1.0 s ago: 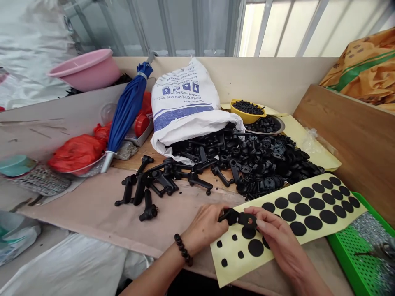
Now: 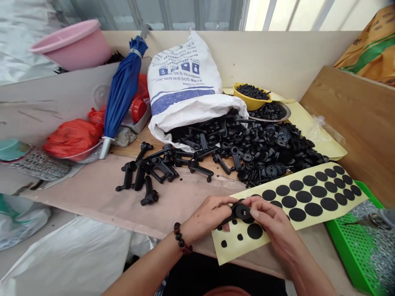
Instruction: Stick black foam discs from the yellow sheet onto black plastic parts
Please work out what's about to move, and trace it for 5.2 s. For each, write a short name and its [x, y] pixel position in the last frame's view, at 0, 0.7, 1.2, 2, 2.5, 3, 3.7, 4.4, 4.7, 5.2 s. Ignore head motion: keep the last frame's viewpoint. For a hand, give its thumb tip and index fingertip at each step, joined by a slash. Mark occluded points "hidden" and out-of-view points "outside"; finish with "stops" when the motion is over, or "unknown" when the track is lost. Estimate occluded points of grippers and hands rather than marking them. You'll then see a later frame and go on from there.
black plastic crank part: [236, 210] [235, 213] [234, 211] [220, 223] [118, 259] hidden hidden hidden hidden hidden
black plastic crank part: [201, 169] [201, 169] [201, 169] [201, 169] [201, 169] [201, 169] [201, 169] [204, 171] [213, 191] [237, 218]
black foam disc: [243, 212] [241, 213] [240, 215] [226, 220] [125, 253] hidden hidden hidden hidden hidden
left hand: [230, 211]/[240, 205] [231, 211]/[242, 211] [238, 213]/[237, 211] [229, 230]/[231, 217] [120, 258]/[127, 239] [244, 246]/[240, 234] [247, 238]/[245, 225] [203, 183]/[207, 181] [209, 199]/[218, 192] [235, 222]/[244, 212]
right hand: [251, 210]/[256, 219] [248, 211]/[251, 219] [243, 213]/[249, 221] [233, 218]/[224, 209] [250, 225]/[248, 219] [253, 224]/[254, 221] [253, 221]/[255, 229] [258, 226]/[261, 235] [259, 220]/[263, 231] [257, 220]/[263, 230]

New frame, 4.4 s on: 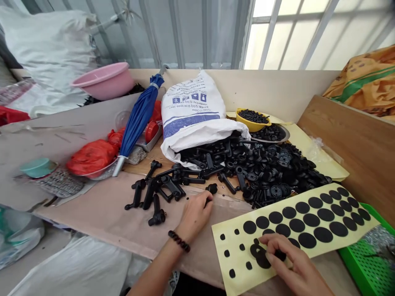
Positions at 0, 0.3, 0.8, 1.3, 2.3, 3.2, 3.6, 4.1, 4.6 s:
black plastic crank part: [211, 190] [220, 211] [246, 241] [246, 244] [244, 243] [239, 242] [236, 261] hidden hidden
black foam disc: [257, 250] [257, 246] [257, 246] [253, 245] [251, 245] [246, 242] [240, 260] hidden hidden
left hand: [211, 203]/[214, 200] [217, 219]/[225, 212] [244, 245]/[252, 234] [245, 247]/[254, 238] [248, 247]/[251, 240] [245, 244]/[247, 236] [248, 273]/[244, 253] [169, 285]/[180, 265] [263, 277]/[264, 267]
right hand: [268, 251]/[272, 261] [269, 244]/[274, 256] [267, 243]/[274, 256] [263, 243]/[270, 255] [261, 247]/[267, 256] [269, 234]/[257, 226] [247, 262]/[234, 242] [277, 257]/[271, 256] [278, 261]/[270, 259]

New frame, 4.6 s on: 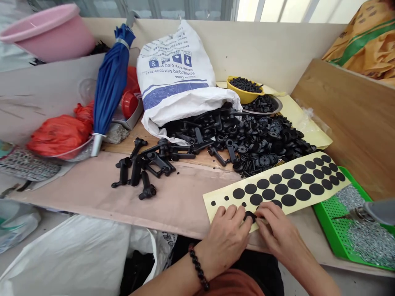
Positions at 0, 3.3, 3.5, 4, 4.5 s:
black plastic crank part: hidden [226, 187] [237, 194] [241, 207] [239, 209]
black foam disc: [250, 217] [259, 216] [266, 209] [251, 207] [248, 209]
left hand: [248, 230]/[249, 223] [221, 192]/[226, 187] [240, 207]/[244, 191] [235, 218]/[249, 203] [231, 219]/[247, 206]
right hand: [261, 218]/[255, 217] [268, 216]/[272, 223] [274, 209]/[278, 217] [259, 207]/[265, 216] [255, 208]/[261, 216]

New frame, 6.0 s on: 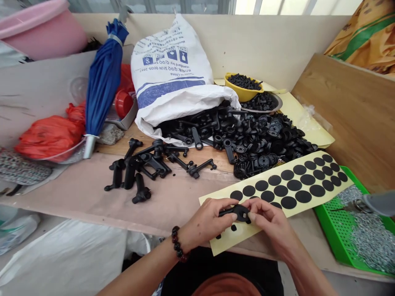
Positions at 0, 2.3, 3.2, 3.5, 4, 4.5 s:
black plastic crank part: [202, 167] [202, 167] [202, 167] [202, 167] [202, 167] [211, 166]
black foam disc: [236, 196] [236, 196] [236, 196] [236, 196] [232, 203] [236, 208]
left hand: [233, 217]/[241, 206] [146, 245]/[159, 225] [232, 219]/[232, 207] [231, 217]/[233, 206] [231, 221]/[231, 211] [203, 169]/[212, 159]

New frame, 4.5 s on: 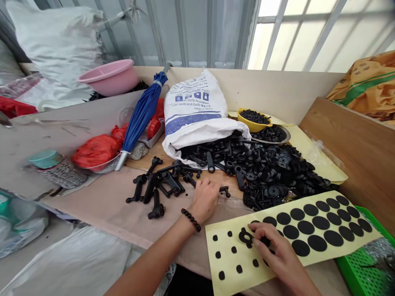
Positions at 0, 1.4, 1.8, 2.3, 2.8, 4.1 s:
black plastic crank part: [222, 190] [245, 234] [242, 238] [243, 239] [242, 238] [235, 237]
black foam disc: [246, 238] [259, 234] [252, 238] [251, 240] [249, 241] [245, 238]
left hand: [215, 192]/[223, 184] [243, 241]/[246, 224] [242, 247]/[255, 234] [240, 247]/[254, 238] [240, 245]/[251, 240] [241, 239]/[244, 232]
right hand: [256, 241]/[259, 247] [268, 235]/[271, 243] [262, 239]/[267, 249] [260, 239]/[265, 249] [258, 239]/[262, 249] [261, 233]/[252, 235]

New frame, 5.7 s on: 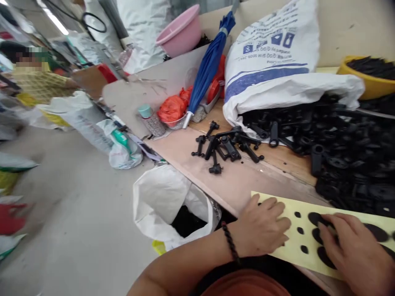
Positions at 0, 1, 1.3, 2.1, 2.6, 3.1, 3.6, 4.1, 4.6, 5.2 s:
black plastic crank part: [215, 164] [215, 164] [215, 164] [234, 173] [252, 182] [300, 231] [316, 234] [314, 229] stops
black foam disc: [315, 219] [315, 219] [298, 218] [300, 220] [302, 221] [324, 224] [334, 222] [317, 233] [320, 236] [310, 231]
left hand: [290, 239]/[284, 227] [299, 228]/[303, 219] [300, 232]/[302, 223] [229, 167]/[230, 151] [245, 176]/[256, 179] [304, 209]/[308, 200] [298, 234]/[313, 234] [310, 226]/[321, 224] [308, 222]/[320, 224] [306, 231]/[328, 227]

